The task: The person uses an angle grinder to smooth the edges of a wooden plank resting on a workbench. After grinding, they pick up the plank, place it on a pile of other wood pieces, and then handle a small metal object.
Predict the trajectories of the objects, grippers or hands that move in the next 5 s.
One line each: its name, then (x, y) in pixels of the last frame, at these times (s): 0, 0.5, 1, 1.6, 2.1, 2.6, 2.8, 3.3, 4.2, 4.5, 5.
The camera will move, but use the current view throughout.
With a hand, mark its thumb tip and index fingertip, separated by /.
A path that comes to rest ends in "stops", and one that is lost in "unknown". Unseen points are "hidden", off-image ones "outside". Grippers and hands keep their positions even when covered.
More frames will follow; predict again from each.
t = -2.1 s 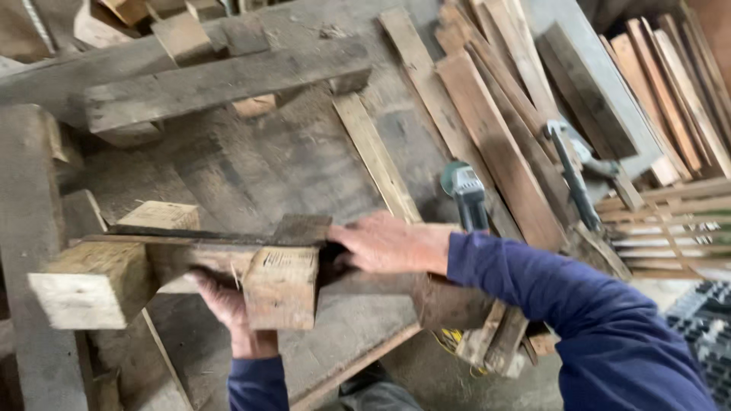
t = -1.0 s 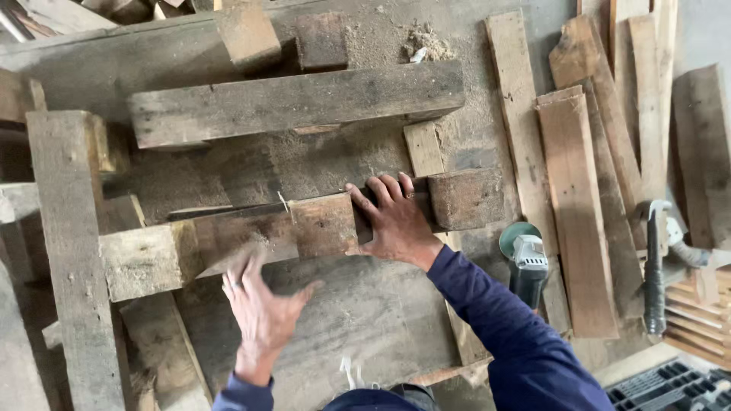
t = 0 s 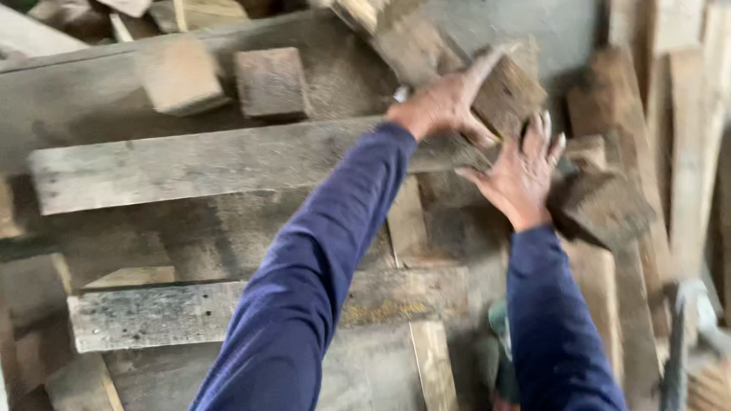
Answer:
brown pallet plank with three blocks: (497, 114) (482, 115) (459, 130) (492, 145) stops
dark weathered pallet plank with three blocks: (280, 306) (280, 306) (280, 306) (280, 306) outside (267, 394) (267, 392) outside outside outside outside
left hand: (498, 148)/(511, 36) (357, 160)/(377, 100) (366, 200)/(351, 120) (235, 369)/(195, 352) outside outside outside outside outside outside outside
right hand: (463, 168)/(518, 119) (470, 175)/(499, 137) (431, 179)/(469, 136) (290, 329)/(246, 293) outside outside/(265, 400) (294, 400)/(296, 367) outside/(335, 387) outside outside outside/(317, 382)

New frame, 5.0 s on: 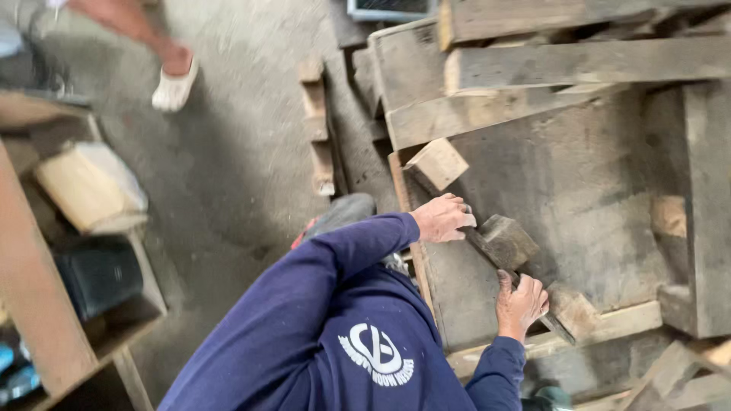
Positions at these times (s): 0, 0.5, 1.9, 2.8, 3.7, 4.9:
dark weathered pallet plank with three blocks: (496, 249) (471, 234) hidden hidden hidden hidden
left hand: (462, 238)/(470, 226) (338, 183)/(325, 188) outside outside outside outside
right hand: (500, 270)/(519, 272) (434, 237)/(455, 226) outside outside outside outside

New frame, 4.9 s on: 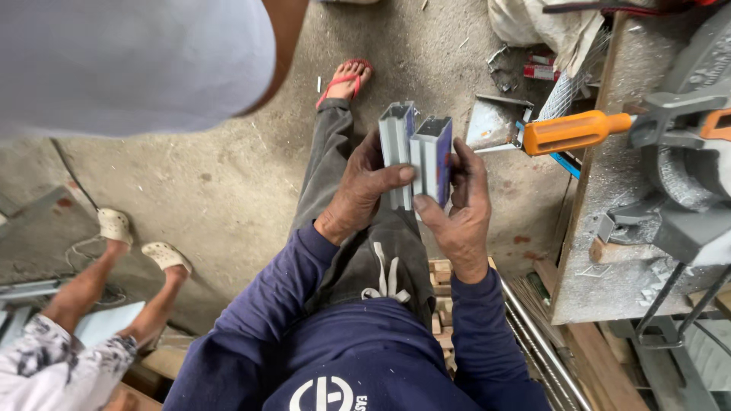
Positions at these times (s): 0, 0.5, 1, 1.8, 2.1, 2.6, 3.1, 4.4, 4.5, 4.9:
short aluminium profile with purple film: (397, 151) (417, 170) (423, 172) (420, 119) (410, 133) (361, 153) (432, 250) (608, 319) (604, 307) (509, 149)
short aluminium profile with purple film: (433, 160) (439, 172) (451, 179) (444, 136) (436, 141) (390, 154) (458, 257) (633, 362) (634, 348) (565, 167)
left hand: (409, 173)/(410, 129) (427, 188)/(426, 145) (434, 213)/(432, 156) (421, 182)/(423, 114) (424, 174)/(416, 116) (398, 180)/(391, 130) (440, 216)/(433, 173) (548, 275)/(552, 226) (541, 264)/(540, 223) (466, 140)/(446, 80)
right hand: (419, 197)/(459, 142) (427, 201)/(459, 155) (424, 208)/(451, 154) (407, 186)/(435, 129) (404, 185)/(425, 134) (385, 192)/(404, 130) (423, 237)/(447, 176) (543, 298)/(570, 263) (530, 288)/(565, 247) (455, 177)/(509, 93)

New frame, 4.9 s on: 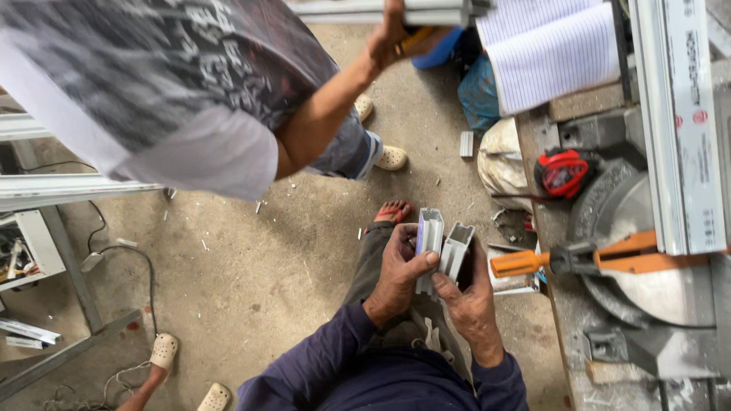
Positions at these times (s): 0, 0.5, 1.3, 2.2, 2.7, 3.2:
short aluminium profile with purple film: (428, 245) (450, 219) outside (597, 400) (598, 390) (608, 393)
short aluminium profile with purple film: (455, 253) (477, 232) outside outside outside outside
left hand: (436, 253)/(429, 226) (462, 229)/(464, 198) outside (595, 404)/(597, 367) (572, 394)/(604, 370) (566, 395)/(614, 388)
right hand: (436, 276)/(464, 232) (463, 246)/(480, 211) outside outside (592, 406)/outside (576, 408)/outside

